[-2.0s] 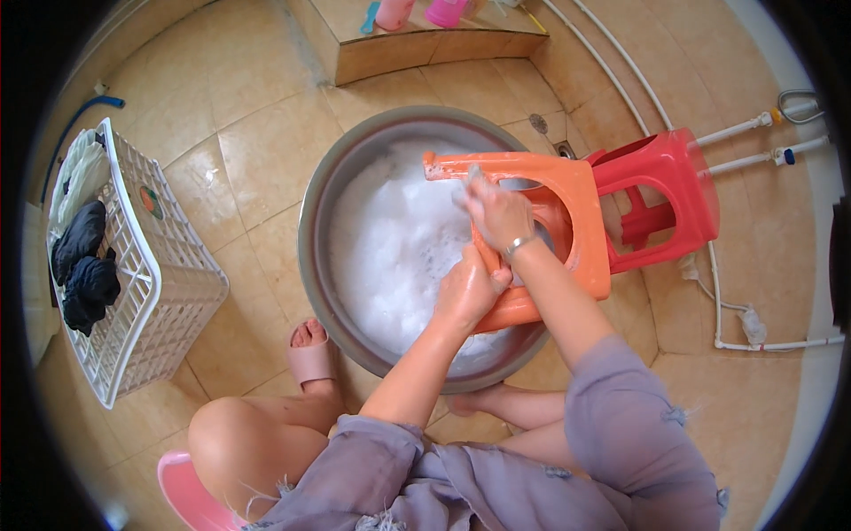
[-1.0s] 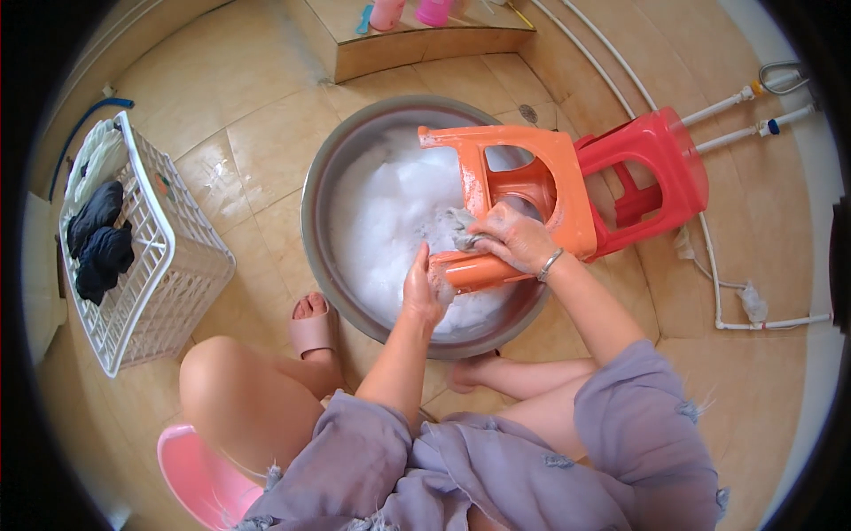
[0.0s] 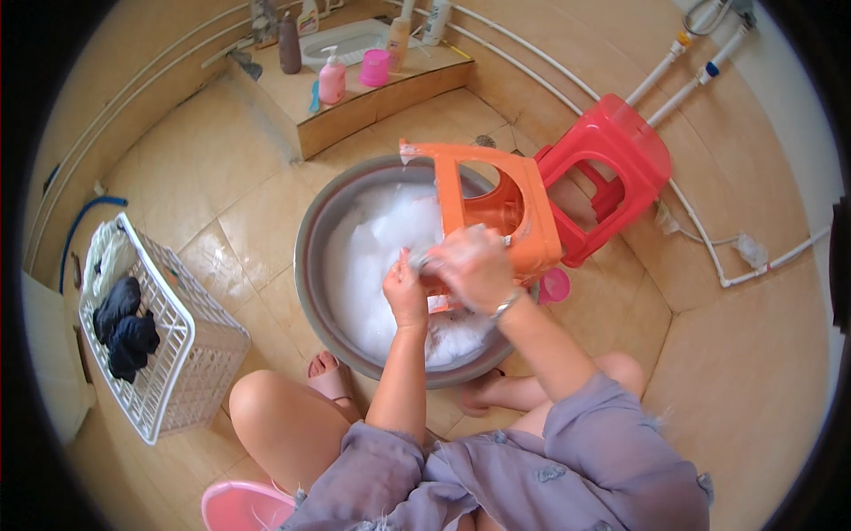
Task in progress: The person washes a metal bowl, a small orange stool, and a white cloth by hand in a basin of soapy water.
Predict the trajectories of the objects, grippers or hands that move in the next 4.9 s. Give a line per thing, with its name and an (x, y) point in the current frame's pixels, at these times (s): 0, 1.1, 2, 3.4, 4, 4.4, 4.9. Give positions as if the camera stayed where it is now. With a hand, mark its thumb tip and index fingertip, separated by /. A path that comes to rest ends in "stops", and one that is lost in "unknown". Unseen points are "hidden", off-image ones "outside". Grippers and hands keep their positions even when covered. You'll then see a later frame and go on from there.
small orange plastic stool: (492, 219) (479, 228) (484, 227) (467, 228) (476, 225) stops
white cloth: (425, 259) (457, 266) (459, 262) (435, 230) (455, 227) (450, 231) (457, 226)
left hand: (405, 249)/(423, 264) (391, 269)/(409, 284) (447, 278)/(429, 287) (457, 280)/(437, 299) (443, 253)/(440, 271) (433, 249)/(437, 269) (439, 253)/(442, 270)
right hand: (443, 262)/(443, 252) (420, 297)/(422, 290) (456, 279)/(458, 262) (429, 234)/(425, 230) (445, 220)/(441, 221) (432, 217)/(433, 225) (441, 223)/(453, 223)

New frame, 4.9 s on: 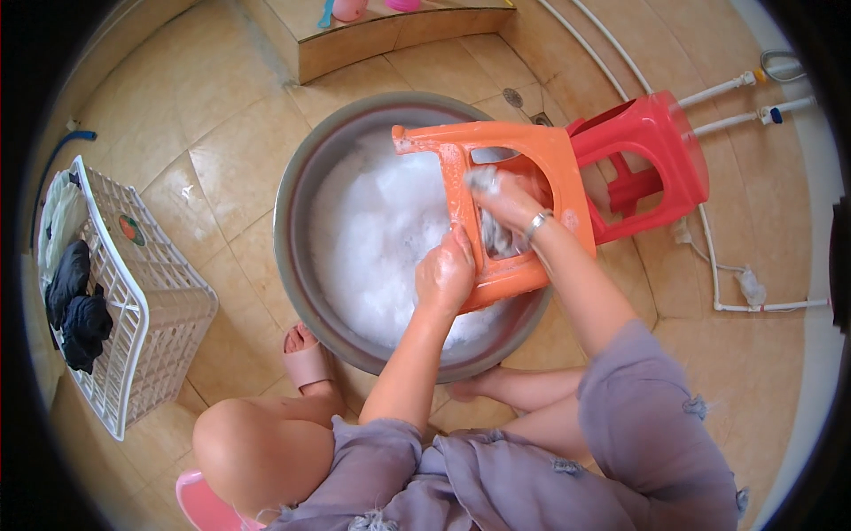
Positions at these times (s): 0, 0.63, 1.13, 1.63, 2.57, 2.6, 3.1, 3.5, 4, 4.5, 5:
small orange plastic stool: (512, 206) (505, 205) (514, 216) (500, 210) (516, 211) (521, 211) (489, 258) (430, 273) (433, 258) (428, 272) (429, 259)
white cloth: (488, 199) (474, 247) (547, 243) (529, 183) (441, 167) (445, 166) (530, 187) (485, 214) (598, 161) (449, 149) (475, 141)
left hand: (462, 231)/(458, 247) (455, 230)/(452, 245) (480, 243)/(462, 260) (488, 252)/(459, 254) (503, 249)/(475, 252) (503, 249)/(475, 251) (466, 254)/(432, 243) (465, 220)/(447, 195) (461, 205)/(428, 198) (434, 192)/(419, 200) (445, 188)/(421, 207)
right hand: (469, 192)/(482, 194) (486, 264)/(484, 258) (549, 242)/(564, 233) (541, 141)/(548, 140) (434, 134)/(443, 134) (440, 129)/(449, 129) (531, 130)/(533, 150) (511, 169)/(507, 185) (641, 132)/(609, 132) (439, 161)/(446, 136) (489, 122)/(472, 131)

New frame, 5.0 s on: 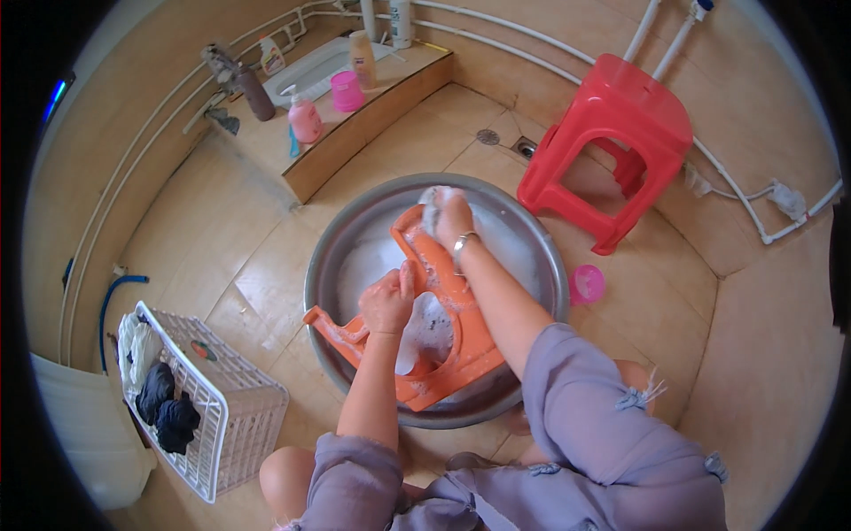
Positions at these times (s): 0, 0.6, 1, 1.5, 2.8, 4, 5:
small orange plastic stool: (425, 323) (420, 326) (419, 327) (418, 325) (437, 320) (437, 315) (440, 312)
white cloth: (432, 211) (454, 225) (450, 261) (451, 266) (480, 239) (395, 279) (410, 313)
left hand: (415, 263)/(409, 282) (420, 245)/(420, 267) (407, 250)/(410, 260) (408, 254)/(412, 261) (464, 247)/(457, 260) (357, 271)/(383, 263) (328, 321)/(357, 313)
right hand: (436, 190)/(427, 203) (444, 218)/(455, 204) (455, 257)/(454, 243) (452, 255)/(455, 242) (478, 205)/(490, 205) (391, 270)/(402, 247) (416, 288)/(415, 283)

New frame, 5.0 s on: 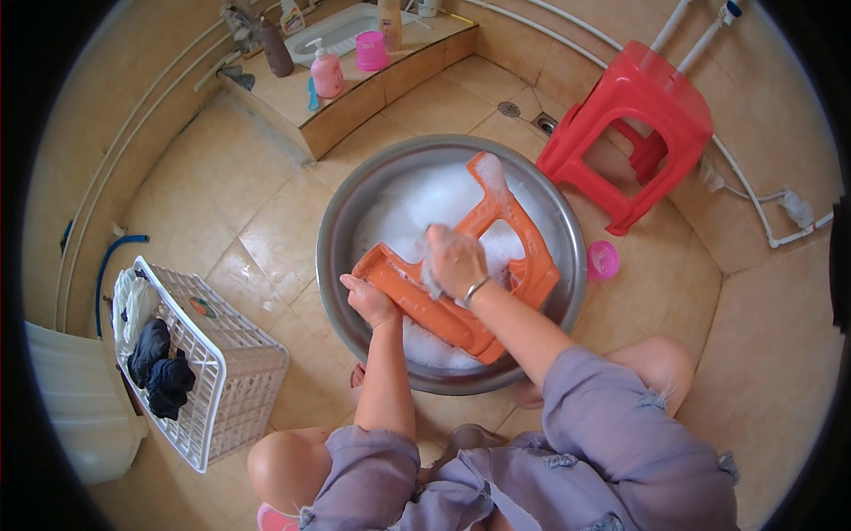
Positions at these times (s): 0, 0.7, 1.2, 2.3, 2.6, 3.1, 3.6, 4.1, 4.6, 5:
small orange plastic stool: (459, 272) (475, 267) (464, 268) (456, 285) (435, 292) stops
white cloth: (431, 269) (433, 255) (514, 205) (499, 209) (475, 205) (463, 238) (461, 237) (466, 235) (471, 216) (464, 222)
left hand: (341, 274)/(371, 268) (367, 253)/(364, 247) (451, 244)/(429, 256) (465, 236)/(447, 259) (444, 210)/(443, 235) (422, 205)/(434, 225) (431, 205)/(437, 230) (434, 207)/(436, 230) (440, 213)/(439, 233) (447, 216)/(444, 232)
right hand: (439, 243)/(439, 238) (425, 244)/(436, 239) (543, 158)/(530, 166) (494, 163)/(490, 175) (473, 173)/(488, 166) (457, 241)/(462, 231) (452, 209)/(460, 202) (460, 191)/(466, 195) (449, 161)/(454, 171) (431, 180)/(437, 163)

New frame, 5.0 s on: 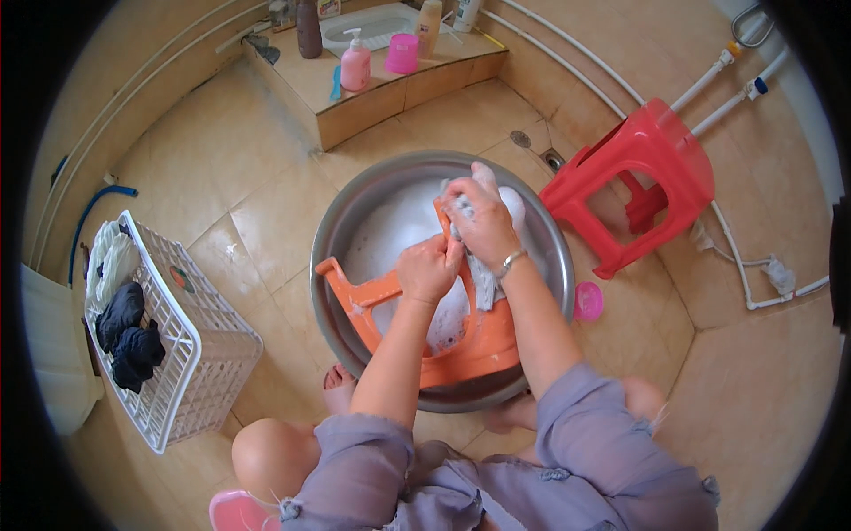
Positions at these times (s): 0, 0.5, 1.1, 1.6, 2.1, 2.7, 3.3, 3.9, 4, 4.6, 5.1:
small orange plastic stool: (428, 303) (427, 304) (426, 304) (435, 302) (436, 302) (455, 298) (453, 301) (462, 299) stops
white cloth: (475, 246) (483, 228) (471, 249) (493, 247) (463, 276) (418, 312) (448, 315) (444, 303) (452, 288) (486, 253) (510, 228)
left hand: (456, 235)/(449, 250) (462, 239)/(451, 258) (465, 237)/(453, 256) (466, 235)/(454, 253) (413, 212)/(425, 209) (340, 271)/(374, 263) (347, 271)/(375, 261) (357, 263)/(353, 251) (404, 255)/(407, 238) (468, 245)/(459, 253) (492, 236)/(487, 245)
right hand: (450, 198)/(459, 182) (474, 166)/(473, 177) (468, 186)/(468, 181) (497, 173)/(484, 189) (454, 251)/(466, 230) (420, 314)/(419, 293) (439, 279)/(445, 260) (446, 244)/(451, 239) (459, 244)/(463, 231) (480, 256)/(472, 244) (511, 203)/(511, 192)

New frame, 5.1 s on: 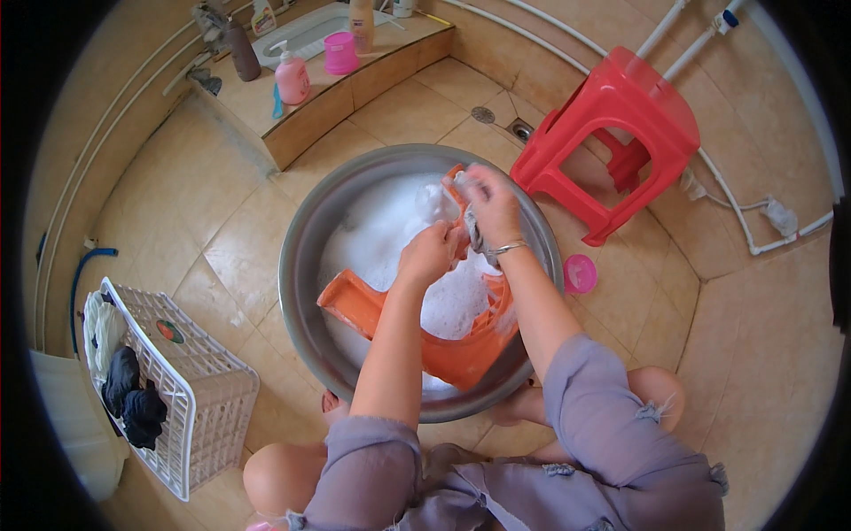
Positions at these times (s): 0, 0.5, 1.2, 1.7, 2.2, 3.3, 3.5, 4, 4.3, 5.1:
small orange plastic stool: (432, 299) (430, 302) (429, 306) (429, 307) (430, 304) (434, 302) (435, 299) (430, 302) (437, 301) (435, 325)
white cloth: (473, 219) (475, 252) (457, 222) (465, 214) (462, 265) (508, 259) (474, 235) (469, 241) (483, 243) (480, 261)
left hand: (456, 231)/(454, 241) (453, 239)/(451, 252) (453, 245)/(445, 252) (441, 222)/(457, 247) (401, 220)/(458, 227) (427, 225)/(462, 229) (456, 234)/(463, 230) (454, 232)/(462, 237) (464, 237)/(473, 239) (465, 246)/(460, 253)
right hand: (470, 191)/(468, 180) (458, 213)/(457, 205) (445, 216)/(452, 210) (465, 231)/(461, 218) (467, 229)/(466, 222) (524, 204)/(527, 202) (466, 195)/(469, 186) (479, 205)/(485, 210) (480, 176)/(476, 174) (490, 172)/(479, 185)

